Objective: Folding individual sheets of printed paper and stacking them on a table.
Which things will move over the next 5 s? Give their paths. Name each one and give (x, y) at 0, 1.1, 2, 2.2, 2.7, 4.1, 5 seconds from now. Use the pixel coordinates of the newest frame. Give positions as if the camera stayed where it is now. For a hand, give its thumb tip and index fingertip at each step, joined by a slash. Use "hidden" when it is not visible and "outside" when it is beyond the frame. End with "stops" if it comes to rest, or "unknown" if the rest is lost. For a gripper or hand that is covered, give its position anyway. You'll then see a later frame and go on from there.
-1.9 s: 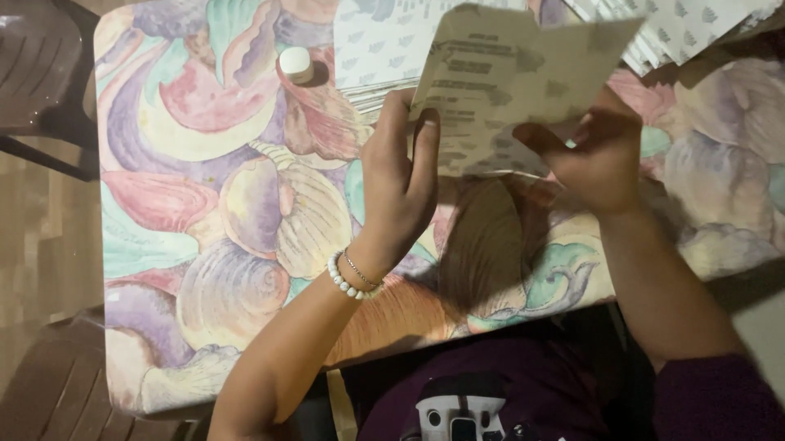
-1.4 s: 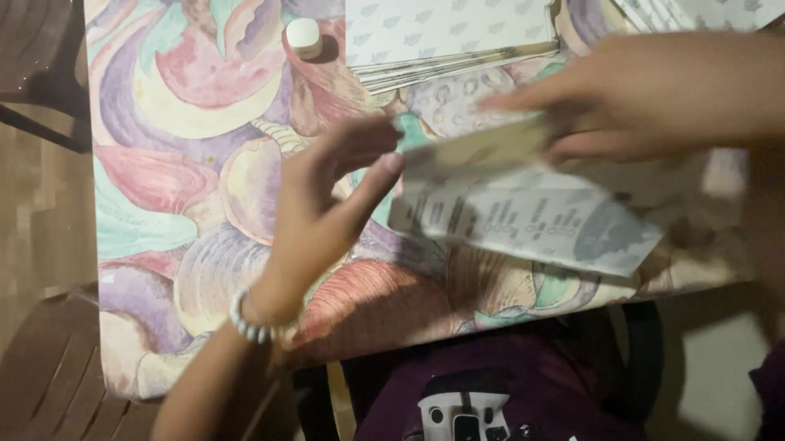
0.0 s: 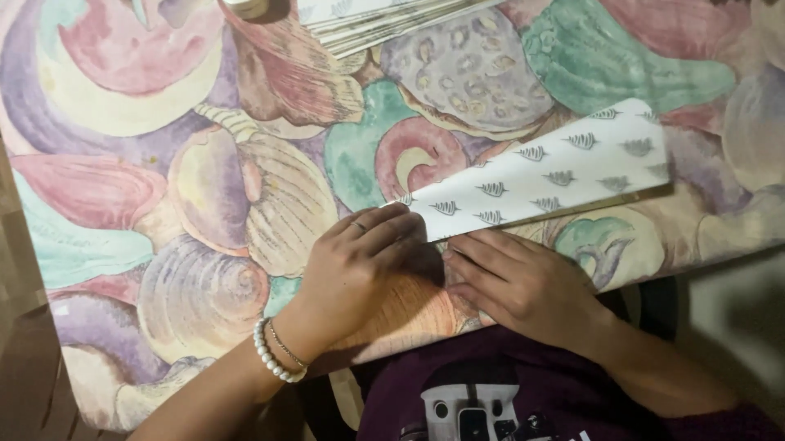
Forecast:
white leaf-printed paper sheet: (540, 174) (528, 177) stops
left hand: (408, 242)/(420, 238) (372, 247)/(406, 238) (405, 267)/(426, 253) (402, 264)/(426, 248) (397, 254)/(419, 241) (411, 275)/(446, 235) (416, 258)/(440, 246)
right hand: (452, 288)/(441, 257) (488, 235)/(475, 227) (495, 231)/(482, 222) (516, 226)/(505, 221) (538, 225)/(519, 219) (589, 128)/(609, 144) (591, 211)/(563, 210)

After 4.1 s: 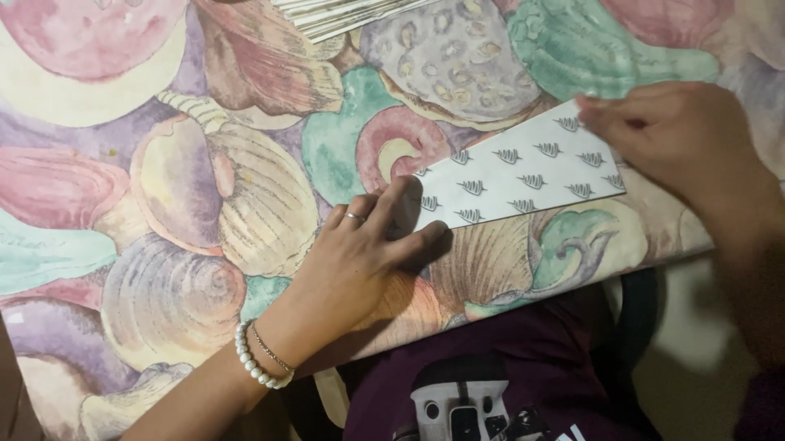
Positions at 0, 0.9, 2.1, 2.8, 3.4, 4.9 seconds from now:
left hand: (400, 270)/(437, 228) (406, 252)/(430, 239) (386, 258)/(436, 224) (395, 245)/(435, 204) (389, 257)/(418, 193) (403, 254)/(448, 223)
right hand: (582, 116)/(601, 133) (583, 202)/(555, 201) (539, 140)/(529, 133) (570, 201)/(551, 195) (568, 207)/(566, 186) (553, 205)/(540, 183)

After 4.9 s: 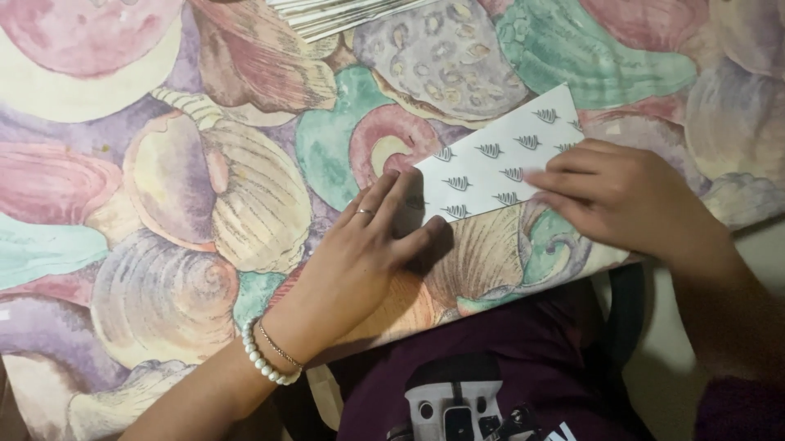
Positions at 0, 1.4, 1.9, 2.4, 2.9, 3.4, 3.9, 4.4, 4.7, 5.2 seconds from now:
white leaf-printed paper sheet: (493, 164) (497, 174) (604, 3) outside outside stops
left hand: (393, 251)/(437, 220) (374, 248)/(391, 187) (340, 229)/(357, 164) (360, 260)/(359, 152) outside (324, 6)/outside (294, 15)/outside outside (310, 4)/outside outside/(298, 6)
right hand: (539, 203)/(526, 181) (537, 113)/(535, 117) outside outside outside outside outside outside outside outside

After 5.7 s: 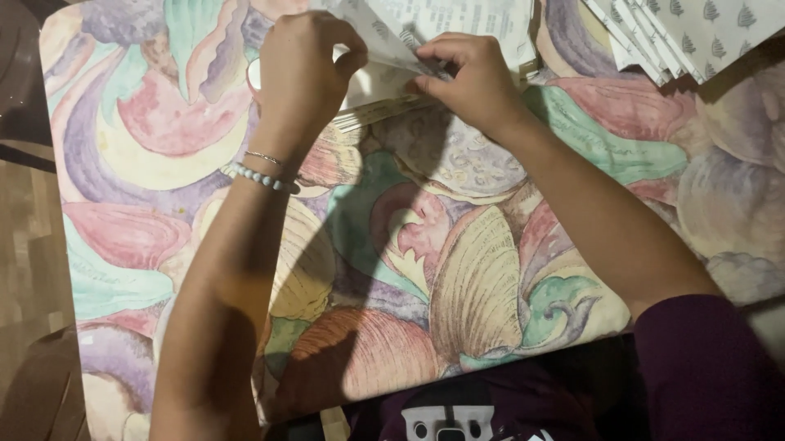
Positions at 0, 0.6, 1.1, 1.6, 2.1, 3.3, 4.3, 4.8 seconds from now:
white leaf-printed paper sheet: (411, 31) (421, 172) (378, 187) (362, 200) (361, 191) (360, 201) (243, 261) (231, 272)
left hand: (355, 54)/(363, 54) (256, 102)/(328, 129) (320, 176)/(314, 157) (292, 189)/(295, 189) (271, 194)/(279, 187) (264, 188)/(275, 173) (274, 192)/(282, 172) (275, 199)/(285, 176)
right hand: (412, 82)/(411, 50) (433, 226)/(425, 203) (484, 170)/(590, 48) (488, 168)/(531, 66) (494, 153)/(542, 69) (481, 157)/(502, 91) (404, 100)/(406, 80) (397, 104)/(408, 106)

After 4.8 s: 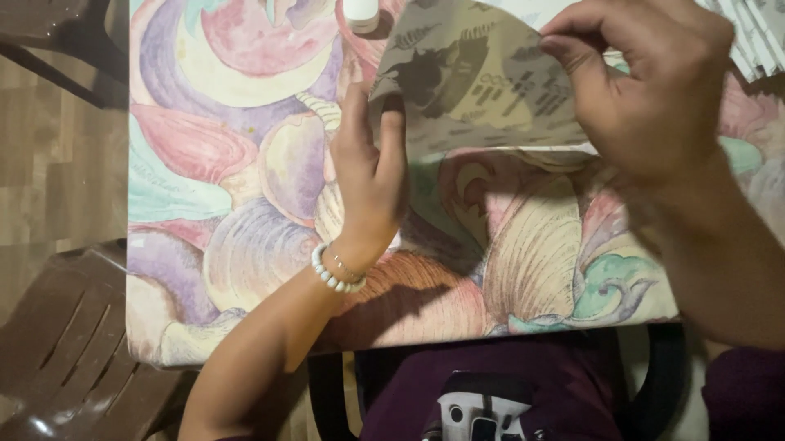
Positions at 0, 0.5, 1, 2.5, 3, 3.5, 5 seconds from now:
white leaf-printed paper sheet: (478, 80) (492, 224) (497, 224) (483, 225) (489, 218) (499, 220) (502, 223)
left hand: (390, 106)/(401, 86) (385, 126)/(387, 114) (406, 143)/(416, 147) (422, 162)/(405, 163) (385, 132)/(387, 124) (431, 189)/(443, 158) (453, 190)/(467, 162)
right hand: (531, 27)/(546, 29) (478, 146)/(475, 149) (477, 143)/(481, 141) (510, 165)/(453, 146) (519, 154)/(454, 148) (555, 165)/(513, 145) (609, 174)/(552, 151)

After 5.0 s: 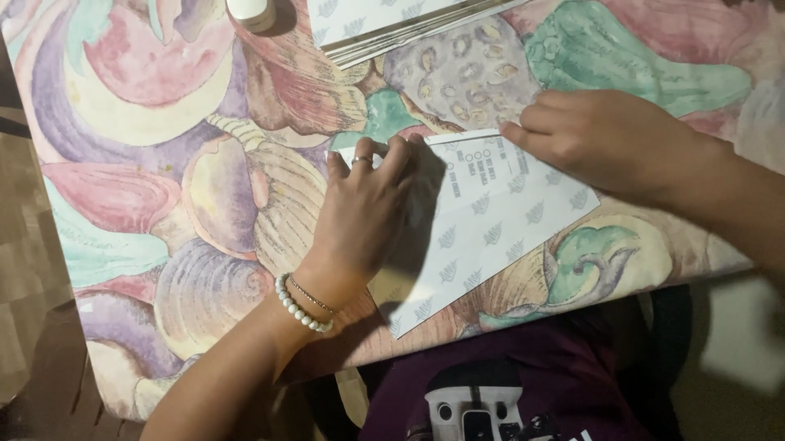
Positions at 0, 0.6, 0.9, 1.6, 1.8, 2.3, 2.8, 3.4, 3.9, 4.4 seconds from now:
white leaf-printed paper sheet: (464, 214) (464, 217) (461, 214) (464, 214) (463, 214) (466, 213) (466, 212) (471, 205) (493, 199) (448, 87)
left hand: (403, 189)/(412, 154) (398, 197)/(442, 145) (431, 166)/(449, 124) (424, 168)/(452, 132) (421, 171)/(458, 124) (444, 158)/(463, 124) (425, 162)/(461, 126) (465, 128)/(489, 109) (491, 140)/(485, 137) (362, 153)/(362, 149)
right hand: (576, 137)/(506, 123) (559, 132)/(480, 127) (551, 137)/(464, 126) (609, 147)/(562, 124) (606, 135)/(572, 109) (572, 142)/(524, 123) (602, 128)/(560, 127) (661, 148)/(641, 125) (667, 149)/(687, 93) (506, 124)/outside

